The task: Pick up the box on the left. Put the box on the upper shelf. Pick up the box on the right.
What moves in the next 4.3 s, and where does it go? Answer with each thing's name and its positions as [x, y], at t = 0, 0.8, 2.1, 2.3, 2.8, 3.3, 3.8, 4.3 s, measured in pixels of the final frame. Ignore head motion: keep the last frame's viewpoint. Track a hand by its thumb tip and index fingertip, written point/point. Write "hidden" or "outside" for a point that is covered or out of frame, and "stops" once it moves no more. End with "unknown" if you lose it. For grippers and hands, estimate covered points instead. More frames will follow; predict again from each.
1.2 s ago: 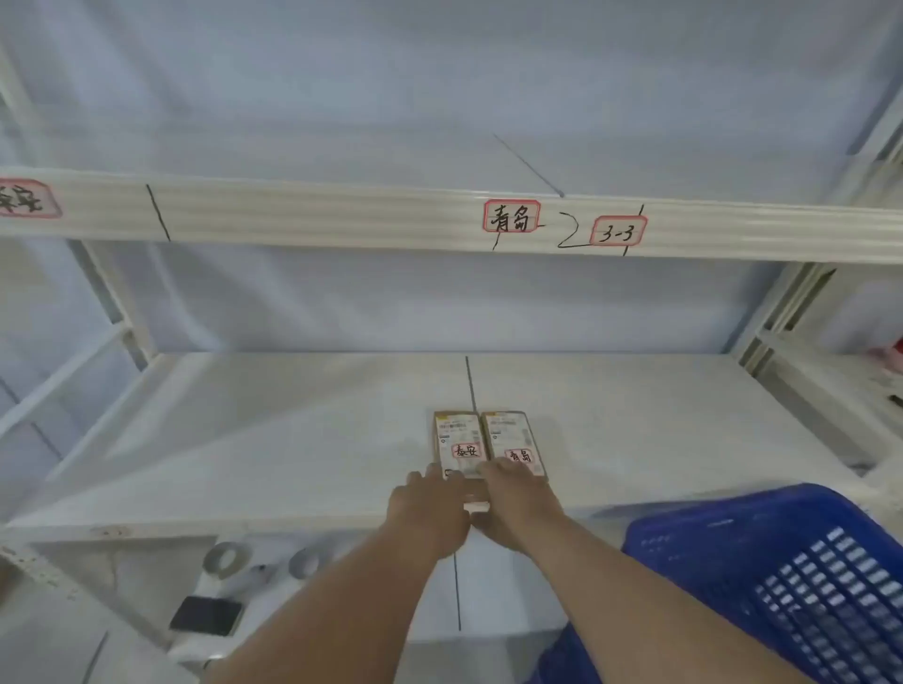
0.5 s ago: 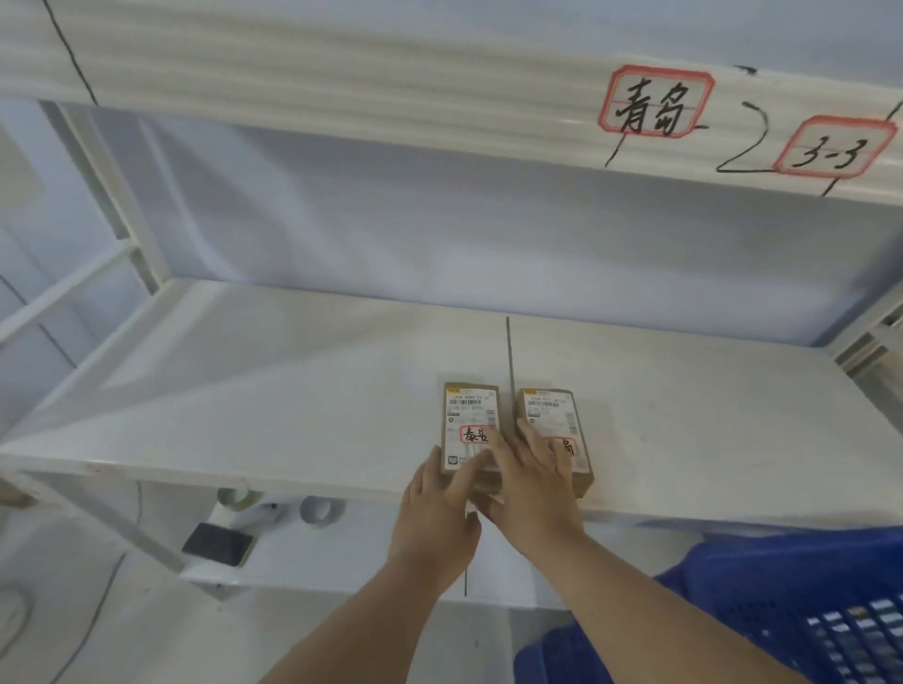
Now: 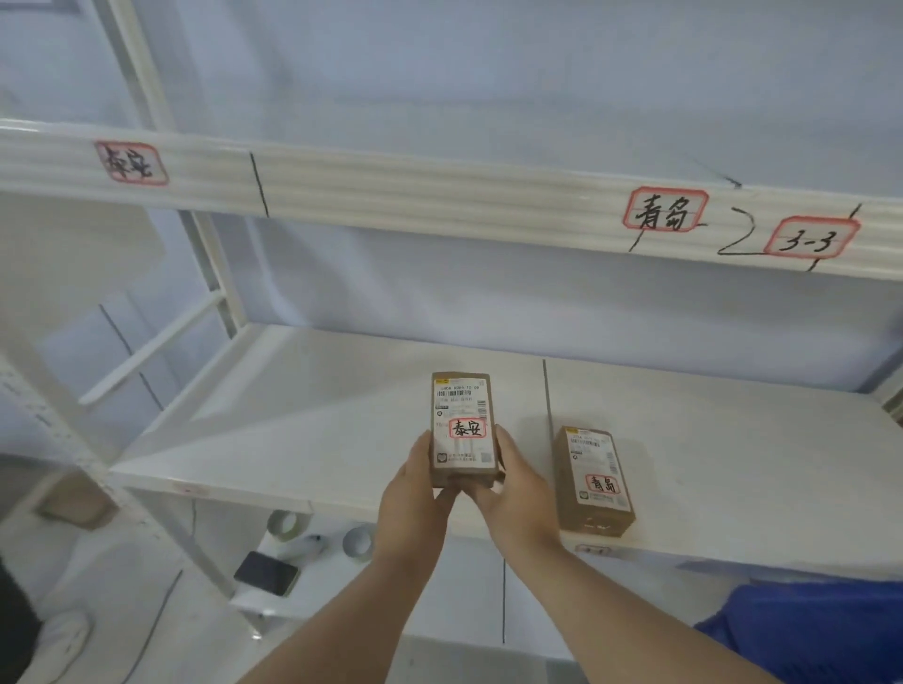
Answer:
small cardboard box labeled 泰安: [463, 427] outside hidden hidden hidden hidden hidden outside
small cardboard box labeled 青岛: [593, 478] [593, 478] [593, 478] [593, 478] [619, 473] [743, 454] outside outside
left hand: [448, 487]/[442, 432] outside [538, 492]/[517, 424] [603, 534]/[569, 470] [601, 520]/[598, 494] [694, 504]/[722, 463] outside [817, 36]/outside
right hand: [463, 483]/[472, 435] outside [601, 477]/[586, 424] [626, 541]/[654, 472] [625, 516]/[620, 493] [720, 515]/[734, 489] outside [858, 74]/outside

